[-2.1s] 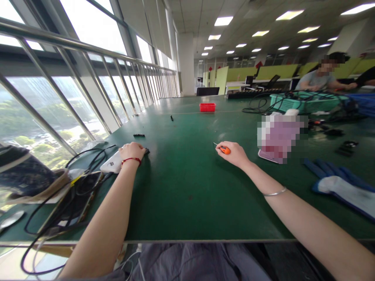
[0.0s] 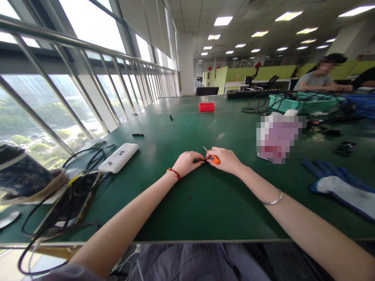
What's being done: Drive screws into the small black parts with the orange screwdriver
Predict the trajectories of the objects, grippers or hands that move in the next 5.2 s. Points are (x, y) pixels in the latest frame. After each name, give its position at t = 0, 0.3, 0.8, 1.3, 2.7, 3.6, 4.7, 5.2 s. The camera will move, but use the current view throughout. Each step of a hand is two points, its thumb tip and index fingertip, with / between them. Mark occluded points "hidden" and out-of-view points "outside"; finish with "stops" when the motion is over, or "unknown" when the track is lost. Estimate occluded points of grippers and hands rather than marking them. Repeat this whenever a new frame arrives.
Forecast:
orange-handled screwdriver: (213, 158) (214, 158) (214, 159) (215, 156) (215, 156) (222, 152) (222, 152) (224, 149)
small black plastic part: (201, 160) (205, 160) (204, 162) (206, 160) (205, 159) (148, 145) (147, 150) (159, 149)
left hand: (204, 162)/(205, 162) (205, 162)/(205, 163) (204, 161)/(204, 162) (205, 160)/(201, 162) (204, 158)/(203, 158) (152, 147)/(151, 147) (149, 148)/(143, 150) (161, 150)/(158, 150)
right hand: (209, 161)/(208, 160) (210, 163)/(208, 161) (211, 163)/(208, 162) (209, 161)/(208, 159) (209, 159)/(208, 157) (218, 155)/(216, 154) (218, 156)/(216, 155) (216, 150)/(216, 150)

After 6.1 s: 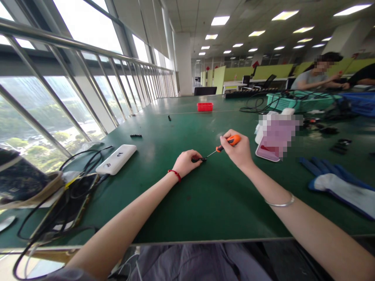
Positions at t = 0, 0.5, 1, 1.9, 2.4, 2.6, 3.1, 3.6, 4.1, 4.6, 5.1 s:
right hand: (221, 138)/(226, 146) (219, 138)/(223, 147) (219, 139)/(221, 142) (215, 143)/(216, 141) (216, 145)/(217, 134) (215, 143)/(217, 136) (214, 143)/(216, 143) (215, 145)/(215, 139) (215, 146)/(214, 140) (216, 145)/(217, 131) (214, 145)/(217, 132)

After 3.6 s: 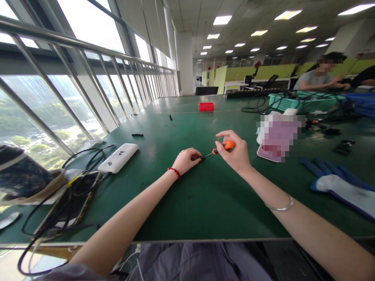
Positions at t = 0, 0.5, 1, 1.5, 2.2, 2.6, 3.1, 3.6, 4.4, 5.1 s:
orange-handled screwdriver: (222, 148) (221, 148) (219, 144) (220, 147) (219, 144) (220, 145) (217, 142) (219, 148) (217, 144) (224, 148)
right hand: (217, 144)/(217, 139) (217, 146)/(216, 139) (218, 144)/(219, 131) (216, 145)/(219, 131) (216, 145)/(217, 132) (217, 144)/(217, 133) (215, 145)/(219, 128) (214, 144)/(221, 129) (215, 147)/(219, 129) (219, 142)/(222, 150)

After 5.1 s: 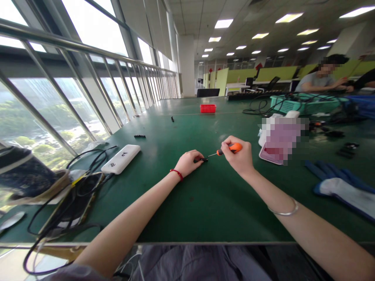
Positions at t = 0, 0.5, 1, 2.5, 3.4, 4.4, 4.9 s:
orange-handled screwdriver: (227, 151) (221, 153) (221, 153) (217, 148) (219, 156) (219, 154) (217, 149)
right hand: (222, 144)/(225, 152) (218, 149)/(219, 156) (216, 148)/(219, 154) (214, 152)/(217, 137) (212, 154)/(215, 138) (213, 152)/(211, 146) (214, 154)/(213, 139)

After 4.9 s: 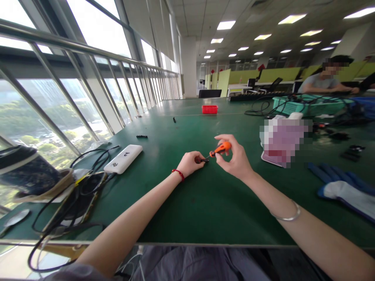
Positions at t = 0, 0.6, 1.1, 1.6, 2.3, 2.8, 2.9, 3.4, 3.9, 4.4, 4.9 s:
orange-handled screwdriver: (219, 150) (222, 155) (220, 155) (230, 144) (215, 157) (215, 158) (215, 158) (214, 158) (213, 157) (219, 153) (227, 150)
small black plastic part: (202, 160) (201, 160) (201, 160) (200, 156) (203, 158) (203, 159) (204, 159) (205, 159) (205, 158) (207, 160) (186, 150)
left hand: (204, 164)/(205, 162) (204, 164)/(204, 162) (203, 164)/(204, 162) (203, 160)/(204, 158) (207, 161)/(205, 160) (206, 160)/(206, 161) (206, 160)/(208, 160) (203, 160)/(204, 159) (202, 160)/(205, 159) (203, 160)/(204, 160) (186, 154)/(187, 154)
right hand: (216, 155)/(216, 140) (215, 150)/(218, 146) (214, 152)/(216, 142) (220, 144)/(219, 145) (210, 162)/(208, 159) (210, 162)/(208, 160) (210, 162)/(208, 160) (209, 161)/(209, 159) (208, 161)/(206, 158) (212, 155)/(211, 153) (220, 152)/(219, 152)

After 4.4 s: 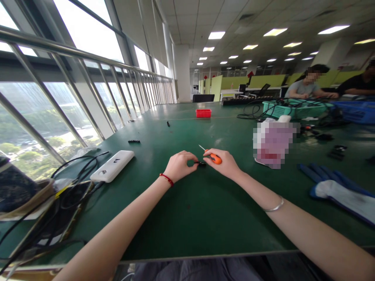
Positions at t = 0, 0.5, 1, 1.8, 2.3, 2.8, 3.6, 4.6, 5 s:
orange-handled screwdriver: (213, 156) (221, 154) (218, 156) (217, 157) (216, 158) (218, 156) (219, 158) (215, 151) (217, 152)
small black plastic part: (201, 164) (179, 154) (141, 161) (141, 160) (141, 160) (143, 160) (193, 164) stops
left hand: (197, 165)/(198, 164) (180, 158)/(181, 159) (144, 156)/(139, 157) (142, 159)/(137, 162) (142, 158)/(139, 159) (144, 159)/(143, 158) (196, 167)/(198, 166) stops
right hand: (206, 159)/(205, 157) (214, 155)/(213, 156) (212, 159)/(211, 159) (212, 160)/(210, 160) (212, 161)/(210, 161) (210, 156)/(210, 157) (215, 154)/(218, 159) (211, 154)/(216, 142) (211, 153)/(215, 143)

